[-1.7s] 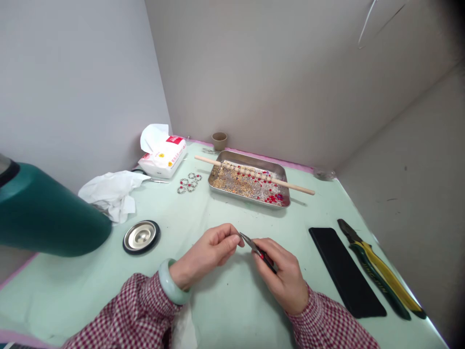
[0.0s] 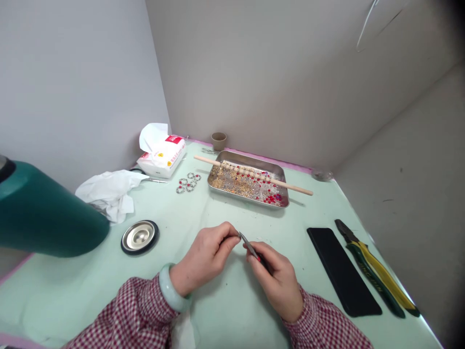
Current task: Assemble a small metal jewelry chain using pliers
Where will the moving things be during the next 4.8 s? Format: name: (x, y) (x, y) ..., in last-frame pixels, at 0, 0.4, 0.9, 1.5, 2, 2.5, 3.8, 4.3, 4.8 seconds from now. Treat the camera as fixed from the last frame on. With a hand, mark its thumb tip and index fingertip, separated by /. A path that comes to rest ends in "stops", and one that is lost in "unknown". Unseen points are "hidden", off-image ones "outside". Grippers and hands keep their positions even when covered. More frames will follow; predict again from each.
left hand: (238, 238)/(237, 246) (238, 233)/(240, 240) (237, 231)/(238, 238) (238, 232)/(238, 241) (239, 234)/(237, 242) (238, 233)/(233, 240) (235, 234)/(235, 235) stops

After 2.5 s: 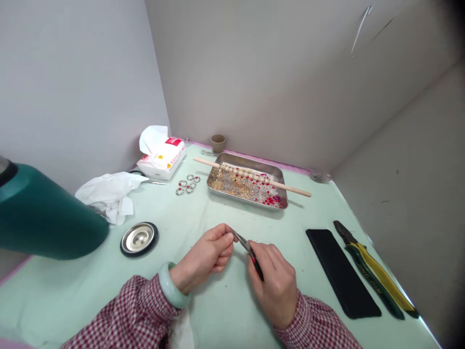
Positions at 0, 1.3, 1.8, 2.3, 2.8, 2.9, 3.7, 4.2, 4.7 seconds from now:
right hand: (253, 259)/(247, 243) (249, 258)/(245, 246) (246, 258)/(241, 248) (246, 257)/(241, 248) (246, 257)/(241, 249) (246, 256)/(240, 249) (246, 254)/(237, 252) (246, 258)/(242, 249) (246, 256)/(242, 247)

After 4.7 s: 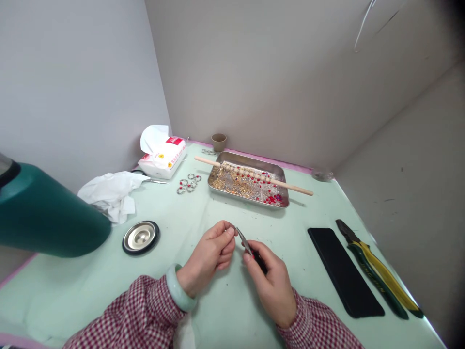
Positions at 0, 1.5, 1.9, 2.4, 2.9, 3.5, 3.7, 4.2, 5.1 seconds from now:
left hand: (236, 228)/(234, 238) (230, 232)/(230, 241) (229, 231)/(233, 238) (235, 229)/(230, 236) (231, 232)/(230, 240) (235, 229)/(233, 236) (236, 229)/(234, 236) (235, 229)/(236, 242) (238, 234)/(239, 248)

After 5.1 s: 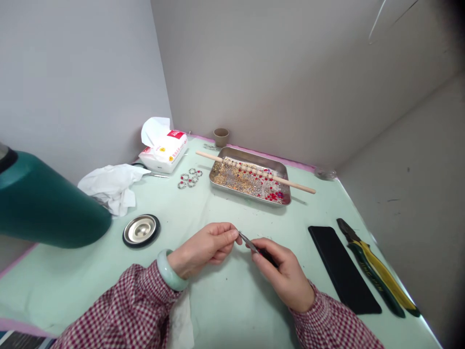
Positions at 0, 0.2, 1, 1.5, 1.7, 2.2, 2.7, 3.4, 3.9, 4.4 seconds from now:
small beaded metal ring: (238, 232) (237, 232) (238, 233) (239, 240) (239, 243) (239, 234) stops
left hand: (240, 230)/(240, 244) (239, 232)/(240, 246) (238, 234)/(237, 246) (240, 242)/(237, 253) (242, 244)/(239, 254) (240, 235)/(236, 244) (238, 232)/(236, 240) (238, 236)/(236, 247) (241, 234)/(240, 249) (242, 236)/(244, 250)
right hand: (255, 255)/(248, 249) (255, 255)/(248, 250) (257, 254)/(245, 255) (258, 260)/(247, 262) (259, 262)/(250, 262) (255, 253)/(249, 254) (255, 254)/(248, 246) (256, 256)/(249, 248) (256, 257)/(250, 247) (255, 255)/(248, 251)

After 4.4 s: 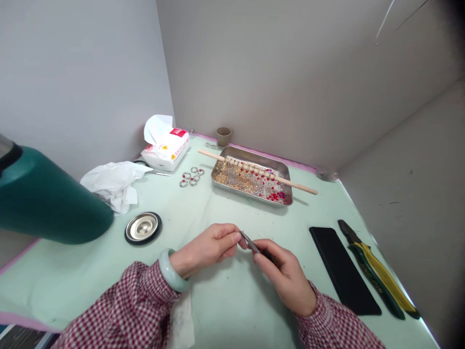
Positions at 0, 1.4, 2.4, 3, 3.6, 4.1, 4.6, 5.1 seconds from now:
small needle-nose pliers: (255, 248) (254, 245) (252, 246) (253, 240) (247, 238) stops
small beaded metal ring: (240, 232) (240, 228) (241, 229) (239, 230) (232, 225) stops
left hand: (244, 235)/(246, 249) (243, 227)/(244, 239) (239, 232)/(238, 242) (238, 230)/(235, 243) (232, 227)/(235, 236) stops
right hand: (257, 254)/(250, 251) (253, 252)/(247, 243) (252, 252)/(242, 241) (253, 246)/(246, 241) (246, 243)/(239, 235) (247, 245)/(240, 236) (245, 243)/(237, 236) (245, 244)/(236, 236)

